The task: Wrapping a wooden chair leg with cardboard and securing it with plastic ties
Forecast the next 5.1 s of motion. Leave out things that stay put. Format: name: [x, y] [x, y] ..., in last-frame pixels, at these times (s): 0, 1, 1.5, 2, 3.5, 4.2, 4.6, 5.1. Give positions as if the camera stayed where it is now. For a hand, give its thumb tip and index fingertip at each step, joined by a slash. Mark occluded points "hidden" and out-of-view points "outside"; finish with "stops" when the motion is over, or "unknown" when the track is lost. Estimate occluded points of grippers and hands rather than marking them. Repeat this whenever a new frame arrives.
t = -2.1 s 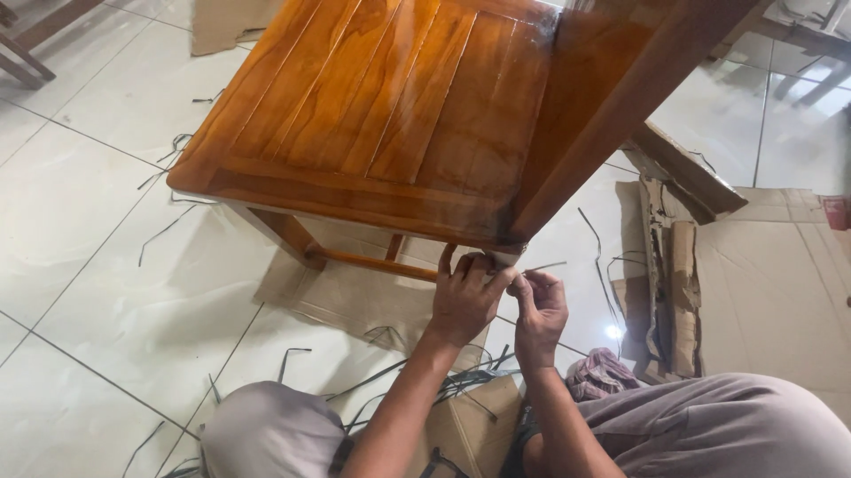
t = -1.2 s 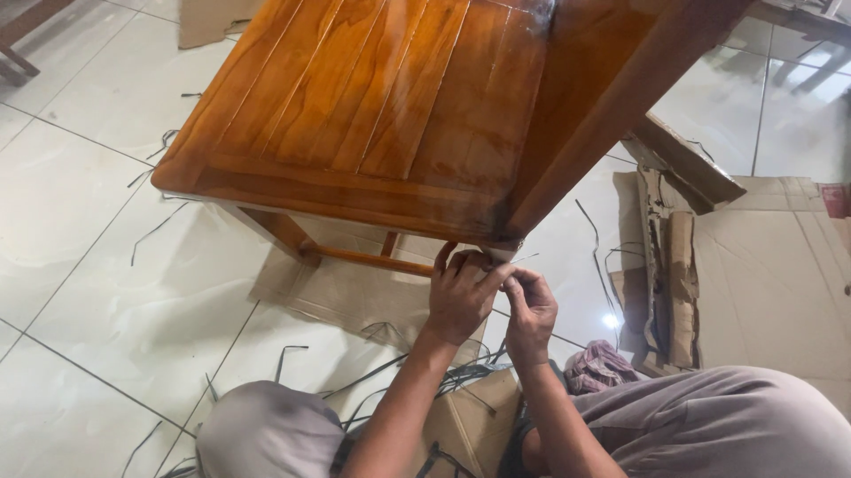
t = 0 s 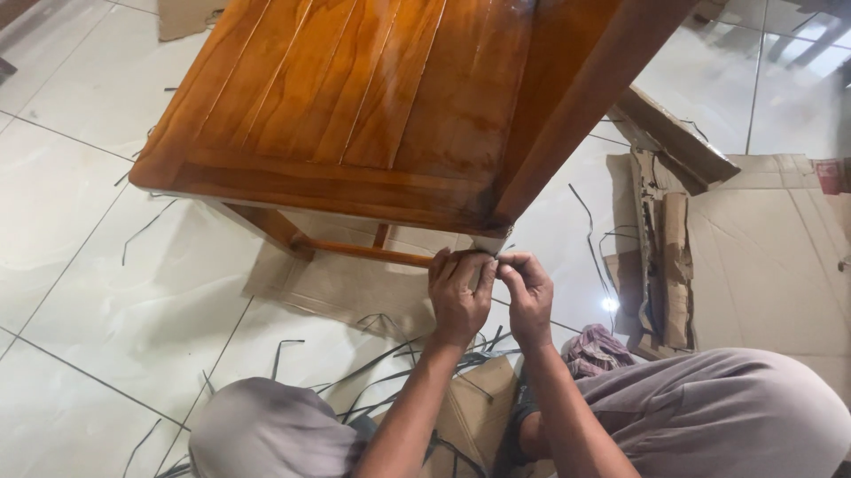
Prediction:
black plastic tie: hidden hidden hidden hidden [468, 346] [452, 325] [417, 321] [443, 304]
left hand: [498, 260]/[495, 259] [489, 256]/[489, 258] [487, 254]/[487, 257] [496, 267]/[493, 269] [404, 339]/[403, 341] [403, 337]/[402, 337] [424, 319]/[420, 318] [417, 289]/[420, 293]
right hand: [503, 266]/[498, 258] [505, 268]/[505, 268] [510, 269]/[511, 273] [547, 291]/[550, 287] [450, 319]/[450, 320] [475, 321]/[478, 307] [432, 338]/[433, 332] [475, 325]/[476, 325]

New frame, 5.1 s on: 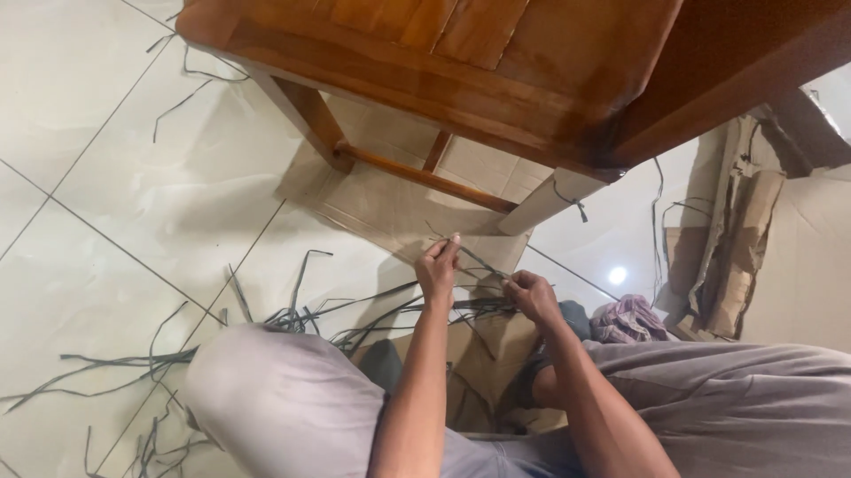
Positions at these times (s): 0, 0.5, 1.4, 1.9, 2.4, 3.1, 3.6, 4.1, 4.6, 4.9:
black plastic tie: [479, 260] [499, 247] [569, 255] [565, 241] [523, 194] [528, 243] [524, 242] [525, 253] [523, 247] [523, 246]
left hand: [458, 239]/[460, 244] [505, 241]/[501, 245] [524, 225]/[529, 201] [514, 193]/[517, 196] [502, 192]/[498, 201] [518, 246]/[517, 248] [530, 247]/[527, 251] [535, 256]/[534, 259] [526, 263]/[530, 262] [521, 259]/[525, 259]
right hand: [505, 287]/[505, 288] [505, 260]/[505, 253] [571, 193]/[571, 199] [550, 199]/[553, 200] [549, 214]/[543, 209] [553, 238]/[550, 238] [533, 256]/[529, 255] [524, 272]/[520, 273] [525, 247]/[529, 245] [528, 247]/[528, 251]

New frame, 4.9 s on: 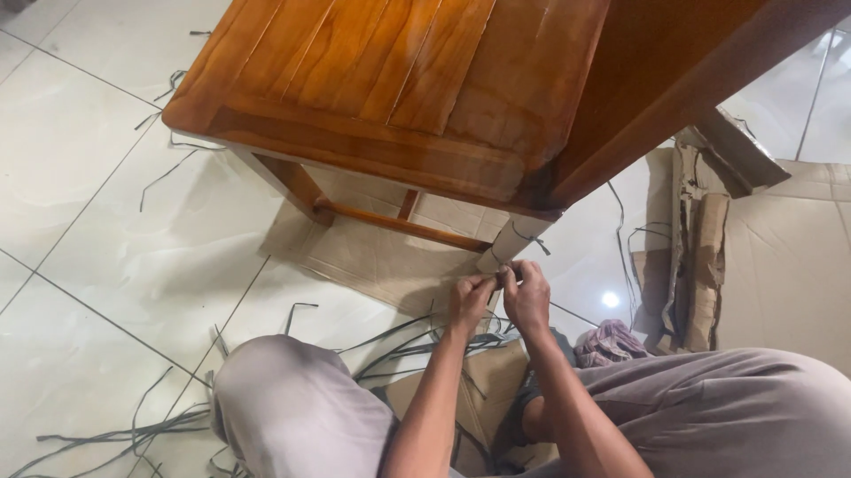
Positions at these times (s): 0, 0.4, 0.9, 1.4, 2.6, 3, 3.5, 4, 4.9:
left hand: [498, 282]/[502, 281] [497, 277]/[493, 266] [498, 273]/[498, 279] [497, 261]/[494, 270] [502, 279]/[505, 270] [503, 280]/[504, 269] [500, 278]/[498, 279] [495, 269]/[491, 272] [496, 272]/[503, 276]
right hand: [503, 270]/[504, 273] [506, 275]/[503, 268] [509, 279]/[502, 266] [503, 273]/[503, 269] [506, 278]/[504, 272] [505, 278]/[502, 273] [503, 278]/[499, 270] [520, 274]/[521, 271] [527, 248]/[524, 257]

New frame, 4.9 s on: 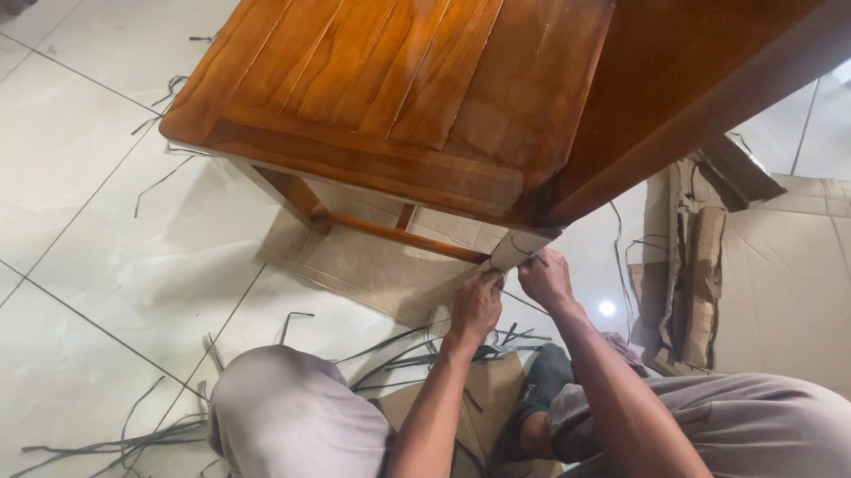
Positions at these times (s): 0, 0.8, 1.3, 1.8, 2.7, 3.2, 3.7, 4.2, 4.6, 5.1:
black plastic tie: [501, 271] [502, 274] [504, 282] [504, 293] [507, 277] [511, 280] [518, 279] [512, 274] [509, 277] [504, 278]
left hand: [494, 284]/[502, 289] [490, 297]/[501, 300] [495, 303]/[509, 303] [490, 305]/[498, 293] [508, 278]/[519, 273] [498, 281]/[517, 268] [507, 273]/[506, 275] [507, 271]/[508, 275] [504, 272]/[510, 272] [502, 279]/[507, 273]
right hand: [526, 260]/[523, 269] [522, 273]/[521, 265] [525, 274]/[526, 266] [515, 287]/[512, 279] [507, 279]/[504, 273] [513, 281]/[511, 276] [515, 277]/[512, 276] [515, 274]/[515, 270] [508, 281]/[508, 271] [510, 282]/[509, 275]

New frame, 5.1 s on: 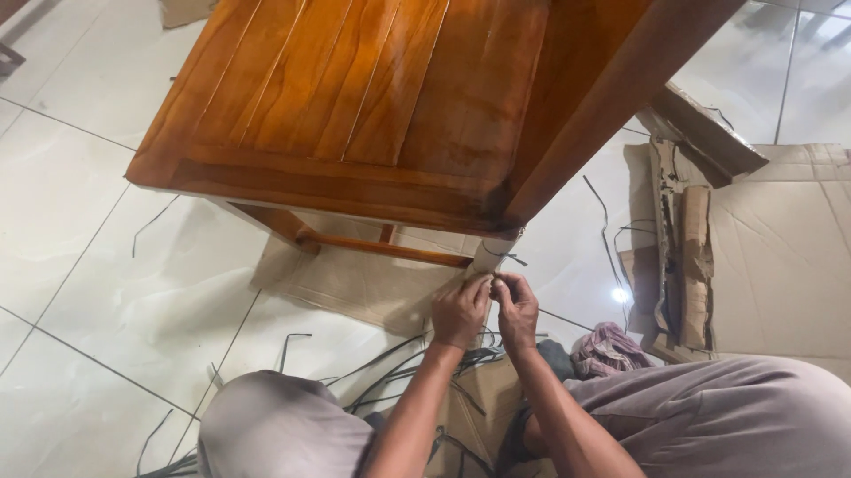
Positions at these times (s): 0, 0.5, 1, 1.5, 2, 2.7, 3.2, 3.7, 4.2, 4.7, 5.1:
black plastic tie: [493, 276] [491, 278] [492, 276] [490, 278] [492, 277] [491, 276] [495, 277] [478, 263] stops
left hand: [488, 278]/[491, 272] [488, 283]/[489, 280] [488, 284]/[491, 277] [489, 280]/[490, 278] [484, 276]/[483, 275] [480, 278]/[479, 273] [471, 283]/[470, 277] [426, 294]/[428, 291] [421, 332]/[423, 324] [414, 346]/[415, 331] [390, 354]/[390, 338]
right hand: [499, 280]/[497, 273] [495, 282]/[494, 275] [498, 280]/[496, 273] [495, 282]/[491, 277] [499, 280]/[498, 276] [504, 281]/[504, 280] [528, 280]/[527, 278] [521, 293]/[521, 294] [499, 284]/[502, 277] [489, 315]/[491, 306] [467, 321]/[464, 313]

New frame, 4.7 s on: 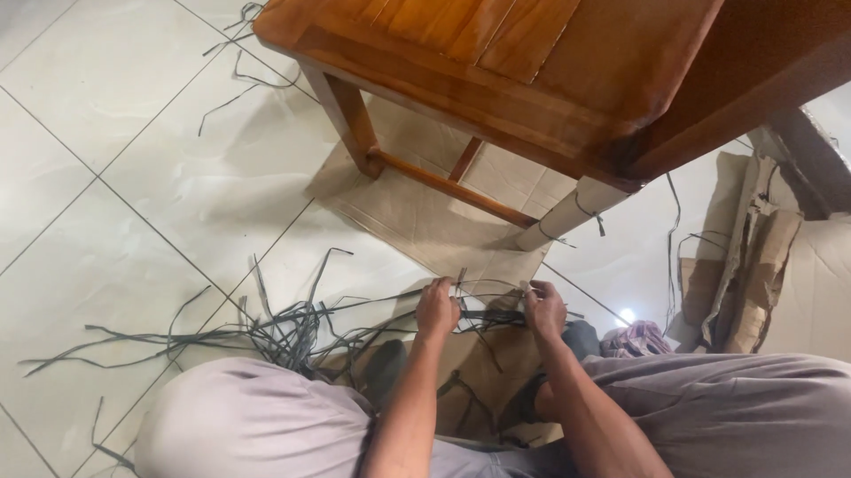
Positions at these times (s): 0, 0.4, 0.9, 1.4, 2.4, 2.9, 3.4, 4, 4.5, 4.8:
black plastic tie with a knot: hidden hidden [484, 347] [449, 363] [426, 277] [396, 266] [356, 264] [456, 261] [495, 265] [621, 252]
left hand: [452, 298]/[455, 284] [427, 298]/[431, 283] [381, 302]/[384, 294] [369, 309]/[371, 301] [406, 298]/[406, 294] [382, 254]/[389, 257] [355, 260]/[367, 256] [436, 241]/[445, 237] [471, 251]/[480, 255] [483, 238]/[487, 241]
right hand: [529, 291]/[532, 283] [508, 289]/[506, 282] [440, 320]/[446, 318] [435, 339]/[446, 331] [430, 297]/[433, 292] [435, 280]/[441, 289] [456, 280]/[457, 270] [476, 273]/[479, 279] [519, 271]/[522, 276] [628, 258]/[623, 262]

